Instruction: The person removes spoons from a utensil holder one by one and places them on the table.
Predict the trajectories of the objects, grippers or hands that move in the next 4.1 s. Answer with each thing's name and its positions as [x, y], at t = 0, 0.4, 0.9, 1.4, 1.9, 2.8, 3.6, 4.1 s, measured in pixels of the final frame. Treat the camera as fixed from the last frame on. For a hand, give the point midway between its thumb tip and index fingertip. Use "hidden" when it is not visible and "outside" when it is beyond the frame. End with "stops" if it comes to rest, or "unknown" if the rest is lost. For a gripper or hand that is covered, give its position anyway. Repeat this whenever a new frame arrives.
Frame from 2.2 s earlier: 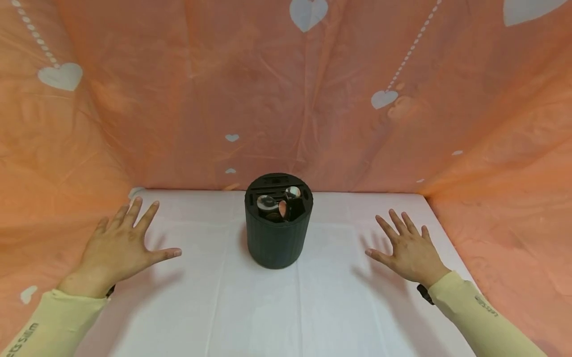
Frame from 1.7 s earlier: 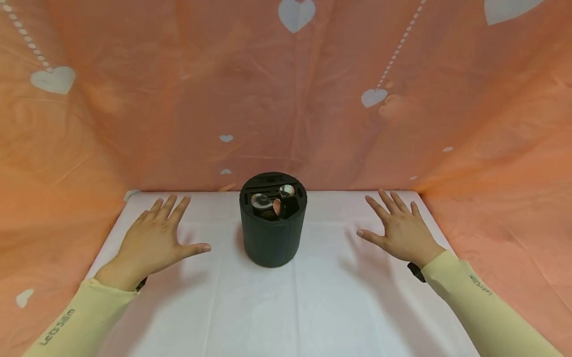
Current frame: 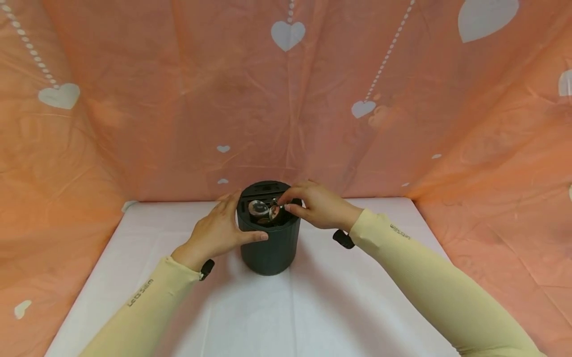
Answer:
copper-colored metal spoon: hidden [281, 205] [276, 200] [284, 199] [288, 203] [291, 202] [301, 180] [340, 204]

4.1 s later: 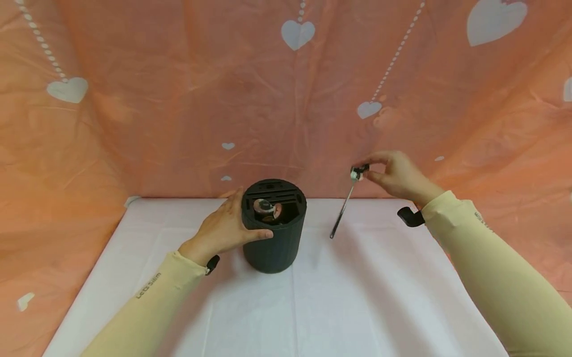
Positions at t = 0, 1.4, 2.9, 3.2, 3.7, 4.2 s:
copper-colored metal spoon: [345, 203] [319, 261] stops
right hand: [355, 171] [313, 235] [315, 203] [287, 201] [271, 203] [277, 210]

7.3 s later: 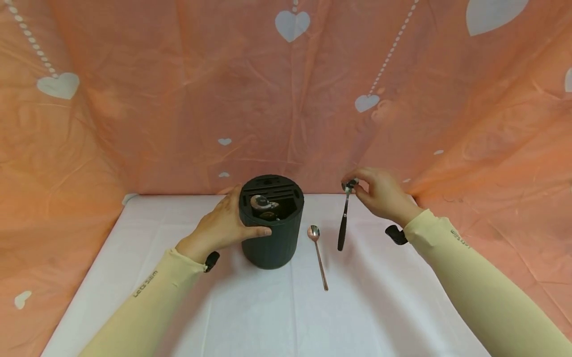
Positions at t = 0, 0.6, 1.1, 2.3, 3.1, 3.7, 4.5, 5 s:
black-handled spoon: hidden [346, 239] [345, 241] [338, 254] [337, 258] stops

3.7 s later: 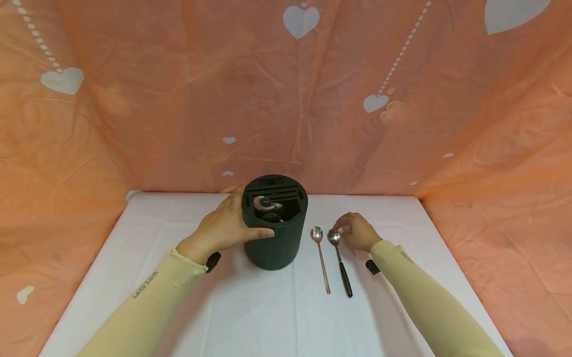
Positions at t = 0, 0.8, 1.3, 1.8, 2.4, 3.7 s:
white-handled spoon: [263, 203] [263, 203] [263, 203] [265, 203] [273, 204] [299, 197]
right hand: [337, 233] [331, 203] [290, 197] [265, 205] [270, 204] [297, 187]

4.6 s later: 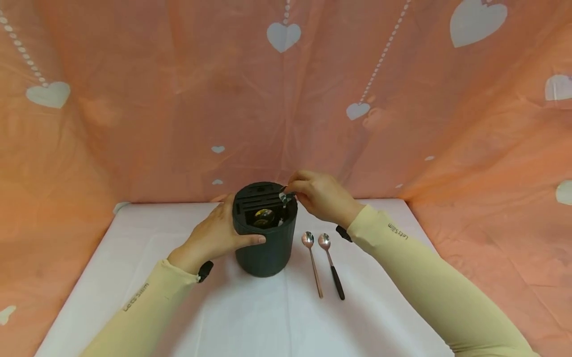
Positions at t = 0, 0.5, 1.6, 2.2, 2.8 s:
white-handled spoon: hidden [280, 208] [281, 208] [282, 208] [287, 197]

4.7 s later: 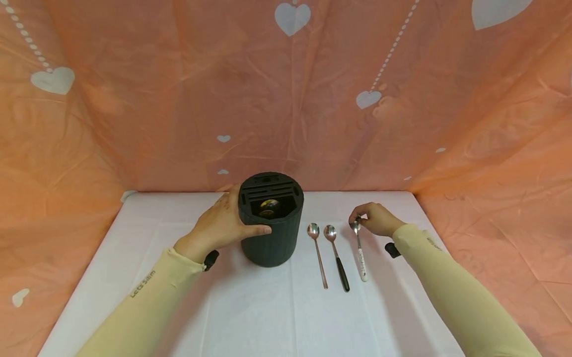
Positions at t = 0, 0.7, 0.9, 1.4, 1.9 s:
right hand: [351, 223] [342, 229] [341, 230] [344, 229] [350, 211]

